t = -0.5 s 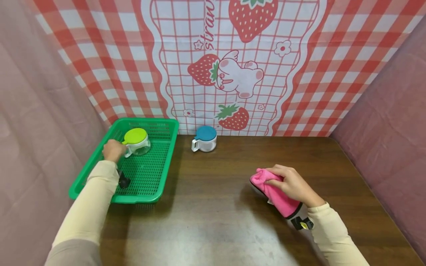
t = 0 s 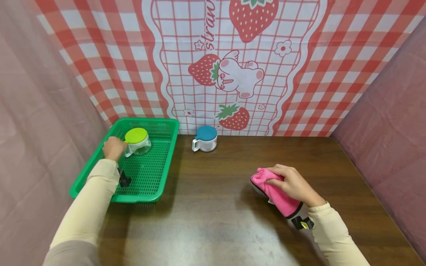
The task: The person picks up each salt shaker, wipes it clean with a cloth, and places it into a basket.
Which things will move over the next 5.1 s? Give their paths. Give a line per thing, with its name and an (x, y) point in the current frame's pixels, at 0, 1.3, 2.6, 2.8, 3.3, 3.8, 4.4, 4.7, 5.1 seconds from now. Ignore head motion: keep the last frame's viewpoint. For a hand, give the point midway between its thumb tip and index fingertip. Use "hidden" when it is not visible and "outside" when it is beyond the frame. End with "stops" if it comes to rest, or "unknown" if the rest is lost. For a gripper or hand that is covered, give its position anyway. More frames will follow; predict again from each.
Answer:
left hand: (127, 145) (145, 126) (178, 121) (183, 122) (193, 124) (197, 126) (199, 129) (201, 132) (199, 134)

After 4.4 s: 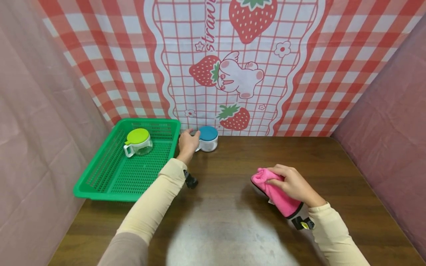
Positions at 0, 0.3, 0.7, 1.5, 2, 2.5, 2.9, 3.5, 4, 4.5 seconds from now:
left hand: (200, 129) (202, 132) (200, 134) (201, 139) (202, 138) (204, 139) (205, 139) stops

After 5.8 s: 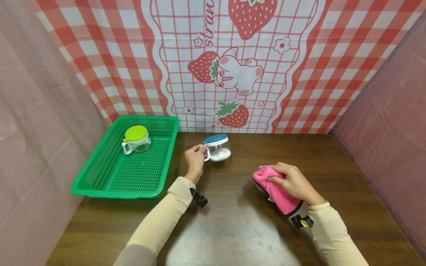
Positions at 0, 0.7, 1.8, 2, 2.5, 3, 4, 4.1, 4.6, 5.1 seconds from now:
glass shaker with blue lid: (218, 147) (222, 152) (227, 159) stops
pink cloth: (276, 191) (276, 189) (272, 184) (270, 182) (267, 180) (262, 175) (252, 176) (249, 176) (240, 176) (238, 180)
left hand: (211, 144) (215, 149) (219, 154) (219, 154) (221, 154) (222, 155) (226, 156) stops
right hand: (269, 173) (270, 171) (267, 166) (266, 165) (264, 162) (259, 157) (248, 158) (246, 158) (238, 161) (236, 164)

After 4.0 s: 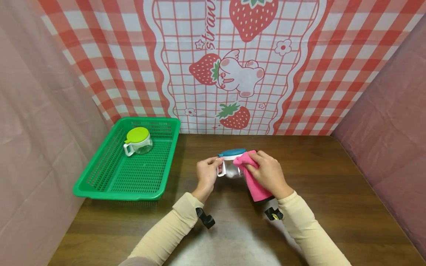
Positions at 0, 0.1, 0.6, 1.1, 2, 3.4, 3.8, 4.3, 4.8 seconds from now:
glass shaker with blue lid: (231, 163) (230, 164) (227, 162) (229, 161) (227, 159) stops
pink cloth: (253, 178) (250, 178) (241, 178) (240, 181) (237, 188) (234, 181) (233, 186) (238, 191) (243, 189)
left hand: (227, 157) (227, 158) (226, 158) (227, 158) (221, 155) (223, 155) (222, 155) (219, 154) (218, 153)
right hand: (249, 160) (247, 160) (240, 162) (238, 165) (236, 173) (233, 164) (232, 171) (237, 176) (243, 169)

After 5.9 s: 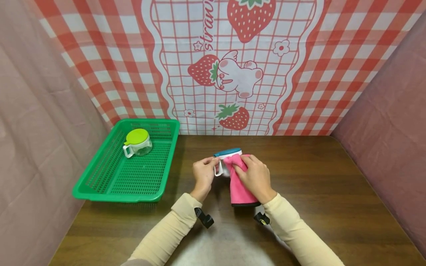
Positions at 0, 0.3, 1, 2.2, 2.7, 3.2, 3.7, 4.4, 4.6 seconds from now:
pink cloth: (239, 183) (240, 181) (244, 179) (250, 176) (250, 176) (242, 181) (245, 180) (250, 179) (251, 179)
right hand: (239, 161) (240, 159) (245, 157) (251, 156) (251, 156) (243, 160) (246, 159) (250, 159) (251, 159)

